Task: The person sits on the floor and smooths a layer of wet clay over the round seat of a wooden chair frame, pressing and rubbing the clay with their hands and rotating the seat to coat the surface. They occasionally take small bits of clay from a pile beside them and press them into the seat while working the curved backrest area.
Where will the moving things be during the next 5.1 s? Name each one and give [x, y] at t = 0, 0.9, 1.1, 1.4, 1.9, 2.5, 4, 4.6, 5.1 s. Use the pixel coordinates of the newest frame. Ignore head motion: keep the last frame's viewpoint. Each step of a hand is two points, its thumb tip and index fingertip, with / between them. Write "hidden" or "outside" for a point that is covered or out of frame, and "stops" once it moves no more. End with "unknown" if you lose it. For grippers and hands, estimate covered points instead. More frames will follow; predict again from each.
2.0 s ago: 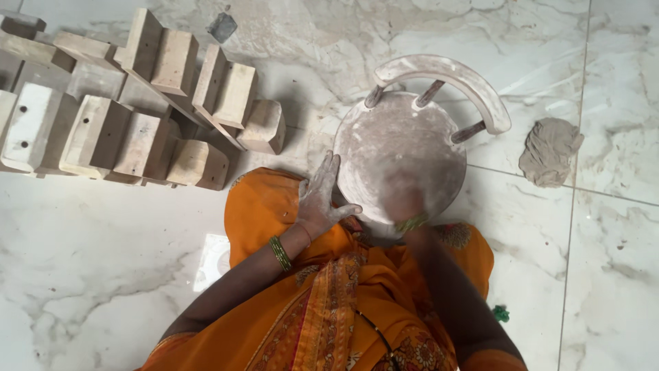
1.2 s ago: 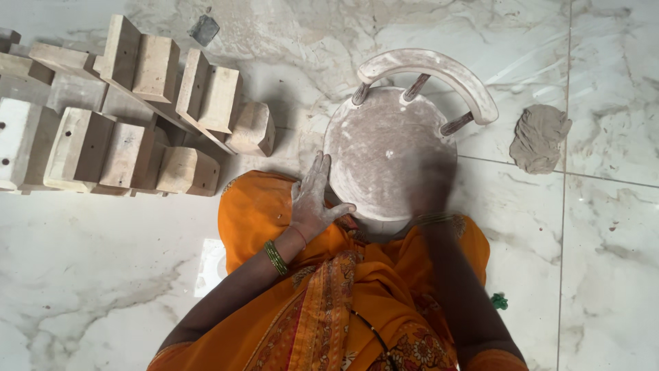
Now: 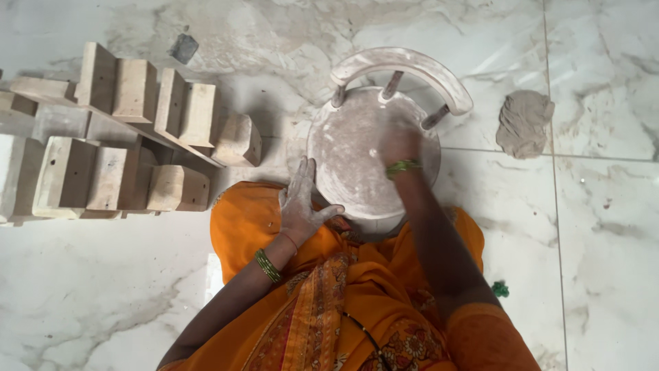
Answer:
small piece of sandpaper: hidden [372, 204] [373, 206] [375, 208] hidden hidden hidden hidden [511, 168]
left hand: [346, 212]/[310, 160] [338, 211]/[305, 158] [336, 209]/[305, 148] [333, 203]/[310, 138] [356, 199]/[316, 139] [359, 201]/[318, 141] [363, 200]/[321, 142] [336, 172]/[308, 147] [332, 168]/[321, 150]
right hand: [387, 128]/[390, 118] [382, 218]/[378, 202] [421, 197]/[419, 182] [386, 216]/[377, 205] [424, 172]/[427, 155] [436, 155]/[436, 147] [436, 159]/[436, 150] [423, 162]/[424, 156] [514, 182]/[511, 178]

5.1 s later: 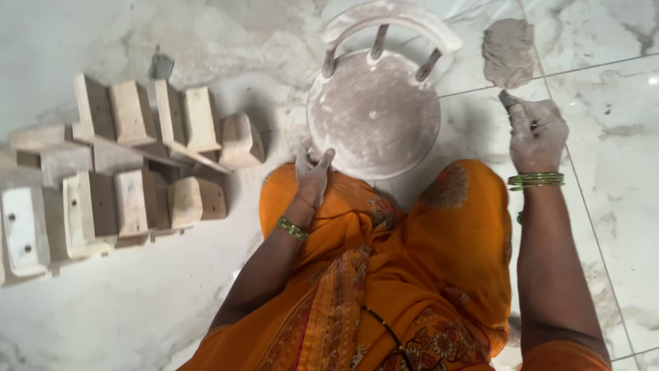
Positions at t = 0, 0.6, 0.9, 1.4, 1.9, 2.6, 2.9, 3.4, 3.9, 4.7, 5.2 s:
small round wooden chair with curved backrest: [374, 113] [367, 124] [363, 124] [368, 124] [373, 124] [385, 119] [379, 116] [375, 119] [370, 121] [368, 126] [376, 107]
left hand: [333, 149]/[317, 135] [331, 160]/[321, 159] [321, 165]/[305, 146] [328, 169]/[304, 145] [333, 170]/[307, 144] [345, 164]/[318, 137] [339, 159]/[314, 132] [331, 165]/[307, 141] [324, 166]/[300, 143] [323, 169]/[300, 148] [325, 140]/[305, 125]
right hand: [513, 111]/[509, 109] [386, 165]/[376, 159] [408, 101]/[409, 96] [404, 101]/[406, 93] [365, 100]/[359, 85] [363, 99]/[364, 93] [405, 92]/[405, 85] [391, 160]/[387, 145] [356, 162]/[353, 146] [420, 173]/[414, 162] [396, 106]/[401, 101]

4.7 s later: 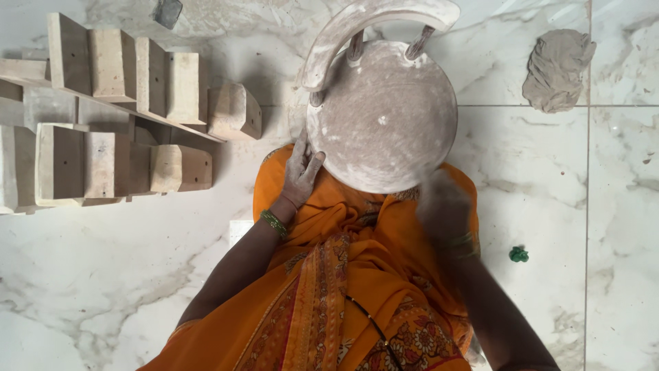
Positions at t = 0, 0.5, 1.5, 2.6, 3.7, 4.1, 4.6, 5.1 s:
small round wooden chair with curved backrest: [382, 117] [395, 99] [396, 93] [401, 92] [398, 86] [397, 83] stops
left hand: [323, 154]/[305, 125] [332, 124]/[316, 101] [358, 148]/[320, 116] [361, 146]/[325, 112] [358, 141]/[319, 106] [358, 135]/[320, 100] [355, 135]/[318, 100] [354, 132]/[311, 92]
right hand: [423, 182]/[419, 169] [417, 101]/[424, 97] [403, 73]/[403, 63] [370, 70]/[365, 50] [359, 111]/[348, 99] [416, 95]/[421, 91] [438, 110]/[442, 108] [474, 120]/[470, 120]

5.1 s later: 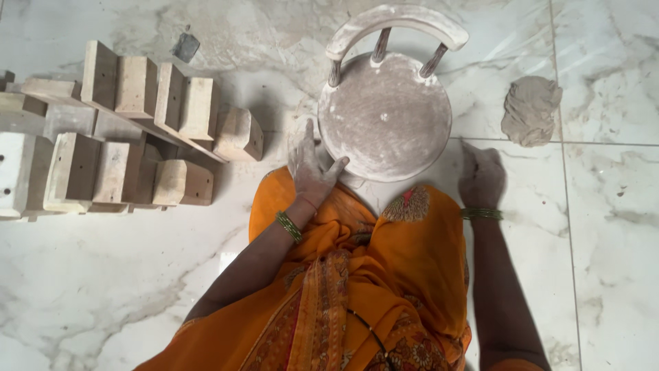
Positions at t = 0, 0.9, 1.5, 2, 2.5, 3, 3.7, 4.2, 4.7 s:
left hand: [349, 159]/[310, 121] [279, 155]/[275, 149] [385, 152]/[375, 115] [382, 153]/[374, 123] [281, 257]/[285, 255] [389, 308]/[420, 308] [371, 301]/[381, 278] unknown
right hand: [459, 153]/[456, 153] [430, 175]/[444, 163] [425, 167]/[440, 152] [399, 159]/[423, 138] [379, 135]/[373, 105] [404, 141]/[397, 124] [377, 147]/[371, 135] [389, 145]/[375, 128] [386, 145]/[372, 126]

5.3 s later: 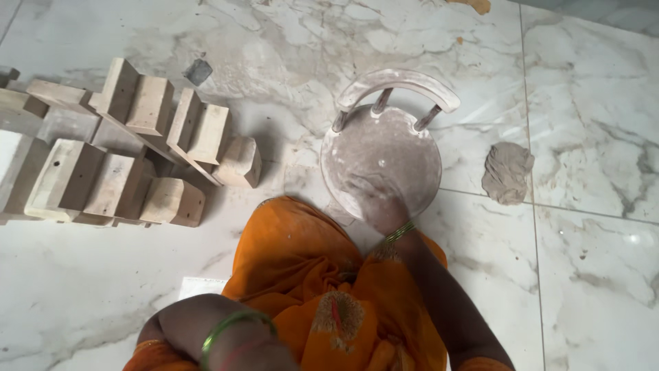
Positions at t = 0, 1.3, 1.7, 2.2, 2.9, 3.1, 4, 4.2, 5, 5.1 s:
left hand: outside [331, 226]/[340, 197] [331, 227]/[340, 197] [327, 226]/[338, 198] [321, 224]/[337, 198] [321, 226]/[336, 198] [317, 223]/[331, 200] [318, 222]/[333, 198] stops
right hand: [372, 192]/[365, 189] [366, 143]/[365, 139] [345, 170]/[343, 165] [356, 179]/[344, 164] [377, 164]/[375, 153] [397, 162]/[396, 150] [390, 181]/[383, 168] [415, 176]/[416, 161] [363, 205]/[358, 192] [366, 222]/[360, 210]

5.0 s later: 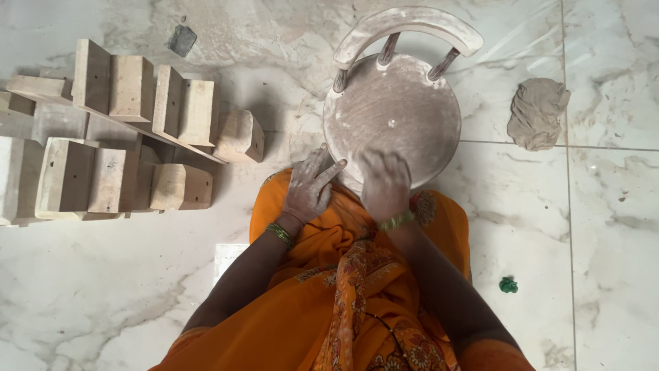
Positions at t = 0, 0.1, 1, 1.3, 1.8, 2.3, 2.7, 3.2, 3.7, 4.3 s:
right hand: [377, 166]/[370, 153] [381, 183]/[373, 172] [392, 172]/[383, 166] [429, 102]/[426, 92] [385, 165]/[376, 158] [392, 123]/[381, 112] [427, 163]/[420, 154] [377, 176]/[367, 169] [386, 154]/[378, 143] [399, 108]/[394, 98]

